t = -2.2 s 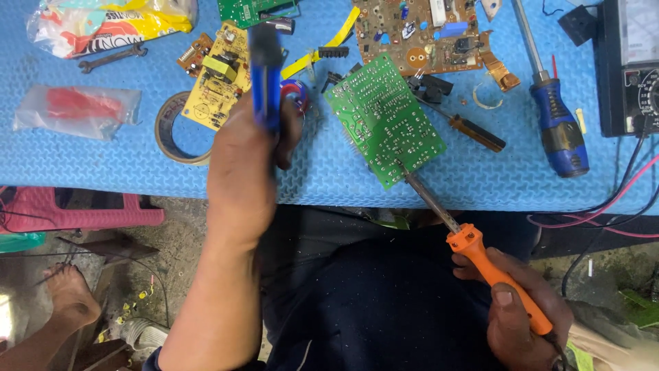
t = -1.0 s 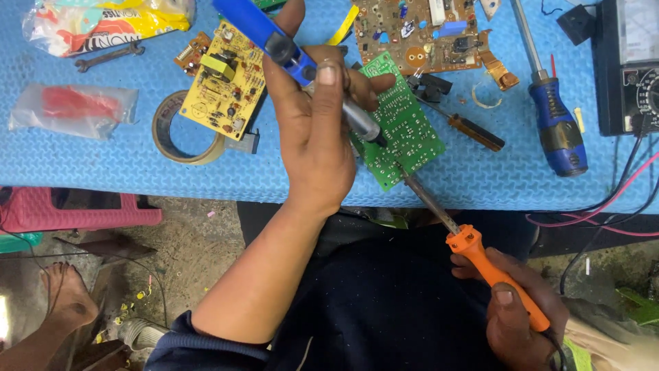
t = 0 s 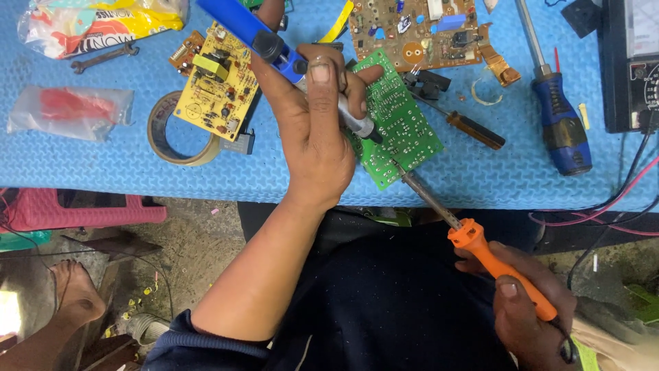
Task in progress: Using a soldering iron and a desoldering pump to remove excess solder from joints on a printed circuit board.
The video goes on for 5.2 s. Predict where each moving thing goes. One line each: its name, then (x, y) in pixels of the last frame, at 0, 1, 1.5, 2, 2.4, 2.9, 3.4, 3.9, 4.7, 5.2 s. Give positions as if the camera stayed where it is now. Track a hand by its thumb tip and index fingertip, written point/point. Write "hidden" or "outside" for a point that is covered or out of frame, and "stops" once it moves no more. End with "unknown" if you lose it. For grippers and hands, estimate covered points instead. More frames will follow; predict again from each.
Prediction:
orange-handled soldering iron: (470, 237) (465, 238) (461, 234) (460, 235) (464, 237) (475, 231) (537, 215) (522, 211) (493, 225) (488, 229)
blue and silver desoldering pump: (297, 70) (297, 70) (325, 92) (355, 116) (383, 167) (336, 103) (337, 125) (332, 116) stops
left hand: (321, 66)/(278, 13) (315, 67)/(290, 9) (349, 98)/(337, 33) (383, 126)/(371, 52) (421, 185)/(422, 136) (387, 161)/(342, 57) (385, 182)/(334, 66) (376, 162)/(336, 66) (376, 163)/(333, 69) (379, 174)/(332, 69)
right hand: (506, 284)/(494, 245) (497, 279)/(489, 246) (489, 273)/(481, 244) (488, 271)/(475, 242) (492, 279)/(484, 246) (512, 272)/(500, 238) (592, 266)/(571, 220) (575, 253)/(557, 210) (522, 272)/(525, 231) (524, 287)/(522, 238)

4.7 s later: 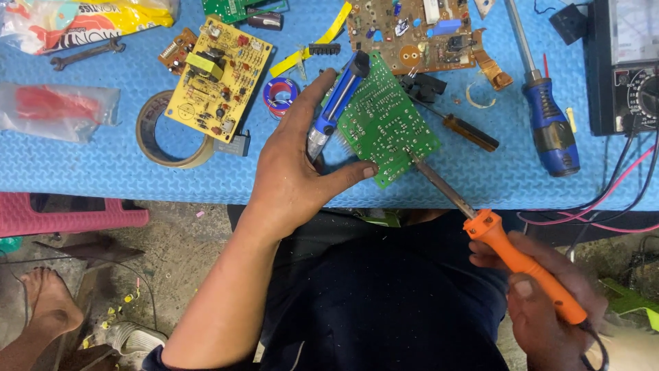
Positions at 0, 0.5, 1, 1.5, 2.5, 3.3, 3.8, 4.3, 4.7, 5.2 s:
orange-handled soldering iron: (486, 228) (482, 232) (489, 234) (488, 236) (491, 236) (482, 230) (482, 232) (522, 217) (543, 200) (534, 205)
blue and silver desoldering pump: (325, 124) (328, 125) (329, 127) (327, 126) (329, 126) (272, 90) (192, 129) (186, 112) (92, 36) (128, 41)
left hand: (374, 168)/(332, 73) (378, 179)/(331, 73) (381, 183)/(329, 72) (380, 183)/(328, 74) (383, 183)/(330, 74) (279, 109)/(265, 77) (133, 99)/(218, 160) (136, 76)/(188, 89) (103, 58)/(77, 1) (178, 79)/(190, 69)
right hand: (515, 273)/(516, 233) (518, 288)/(514, 240) (528, 295)/(517, 248) (520, 301)/(511, 256) (522, 296)/(518, 254) (512, 278)/(512, 239) (508, 284)/(511, 238) (594, 264)/(580, 224) (514, 195)/(523, 187) (552, 187)/(557, 171)

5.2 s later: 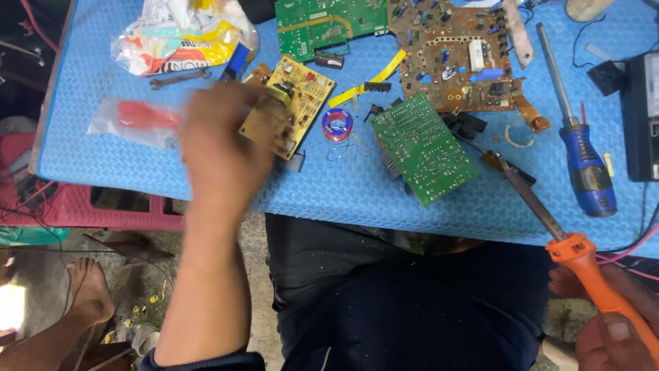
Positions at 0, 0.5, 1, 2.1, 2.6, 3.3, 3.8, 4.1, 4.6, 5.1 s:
orange-handled soldering iron: (573, 253) (577, 264) (575, 267) (570, 264) (571, 257) (566, 252) (574, 257) (568, 256) (567, 265) (564, 261)
blue and silver desoldering pump: (229, 78) (218, 102) stops
small green circuit board: (424, 148) (424, 148) (424, 148) (441, 156) (416, 149) (400, 148) (414, 160) (417, 160) (441, 165) (442, 174)
left hand: (263, 111)/(273, 103) (341, 168)/(357, 142) (347, 138)/(342, 137) (422, 169)/(423, 171) (409, 175)/(411, 169) (387, 155)/(390, 154) (409, 169)/(408, 161) (404, 161)/(407, 154) (437, 149)/(440, 148) (419, 211)/(431, 204)
right hand: (593, 235)/(598, 219) (621, 326)/(614, 278) (620, 335)/(613, 284) (608, 335)/(607, 278) (609, 326)/(602, 274) (601, 321)/(605, 268) (607, 327)/(606, 273) (599, 326)/(605, 272) (610, 327)/(609, 281) (604, 323)/(598, 273)

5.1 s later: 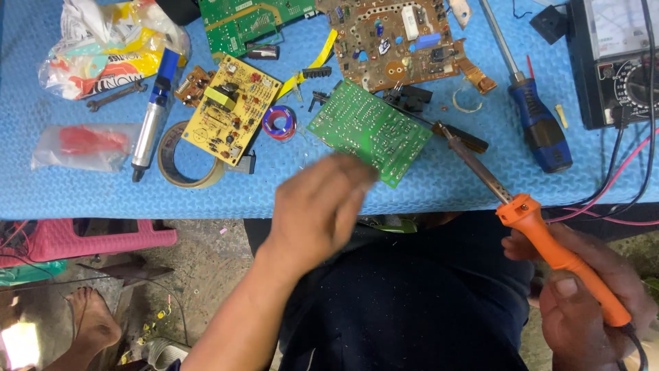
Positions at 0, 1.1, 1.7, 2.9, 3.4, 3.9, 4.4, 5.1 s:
orange-handled soldering iron: (521, 214) (498, 228) (474, 244) (489, 237) (484, 241) (472, 247) stops
thin solder wire: hidden (345, 216) (374, 186) (347, 175) (363, 194) (369, 186) stops
left hand: (359, 189)/(375, 180) (346, 220)/(349, 212) (353, 189)/(358, 180) (335, 178)/(339, 177) (349, 191)/(355, 184) (362, 184)/(364, 177) (361, 180)/(363, 173) (364, 180)/(366, 172)
right hand: (562, 270)/(555, 221) (545, 275)/(530, 233) (527, 280)/(508, 242) (544, 280)/(525, 237) (533, 285)/(517, 241) (522, 294)/(506, 248) (518, 294)/(502, 250) (517, 298)/(501, 251)

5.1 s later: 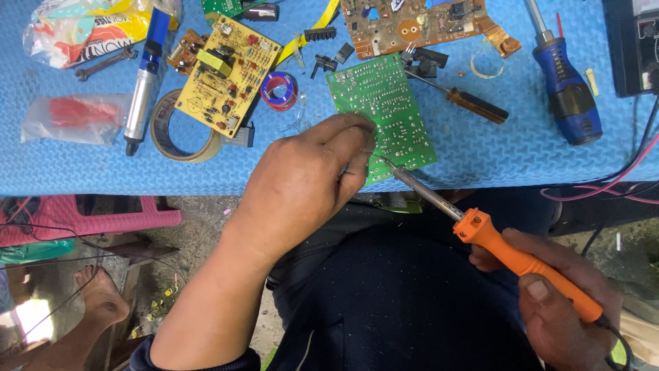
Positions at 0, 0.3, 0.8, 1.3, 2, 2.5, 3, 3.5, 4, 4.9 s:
blue and silver desoldering pump: (146, 78) (146, 78) (146, 78) (146, 78) (146, 78) (142, 77) (143, 77) (146, 79) (135, 53) (281, 84)
thin solder wire: (371, 155) (372, 153) (374, 155) (343, 148) (295, 138) stops
left hand: (366, 153)/(369, 144) (366, 152)/(369, 145) (373, 157)/(371, 142) (371, 151)/(373, 143) (174, 109)/(180, 77) (147, 86)/(150, 47) (127, 94)/(129, 51) (154, 88)/(148, 86) (137, 60)/(157, 10) (293, 96)/(328, 70)

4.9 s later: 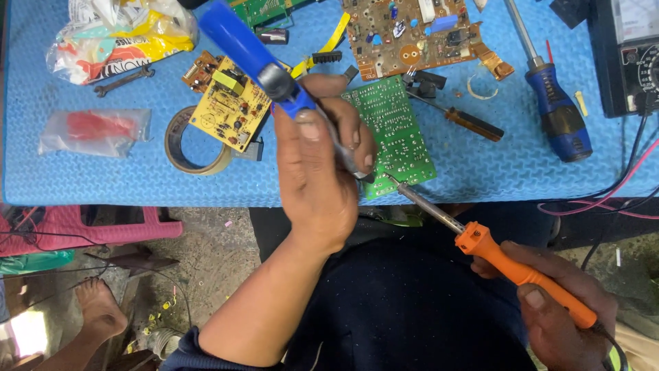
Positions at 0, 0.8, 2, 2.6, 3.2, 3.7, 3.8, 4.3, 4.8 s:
orange-handled soldering iron: (476, 240) (476, 240) (535, 230) (509, 237) (492, 236) (488, 235) (486, 235) (480, 240) (481, 243)
blue and silver desoldering pump: (299, 105) (345, 116) (213, 130) (261, 146) (340, 157) (337, 157) stops
left hand: (308, 116)/(339, 92) (357, 135)/(382, 102) (94, 150)/(235, 167) (234, 116)/(286, 143) (389, 203)/(347, 94) (392, 204)/(349, 103) stops
right hand: (527, 284)/(513, 242) (525, 284)/(511, 243) (595, 277)/(576, 232) (575, 281)/(550, 236) (552, 271)/(526, 234) (547, 272)/(521, 235) (541, 277)/(521, 235) (528, 286)/(511, 246) (530, 289)/(520, 253)

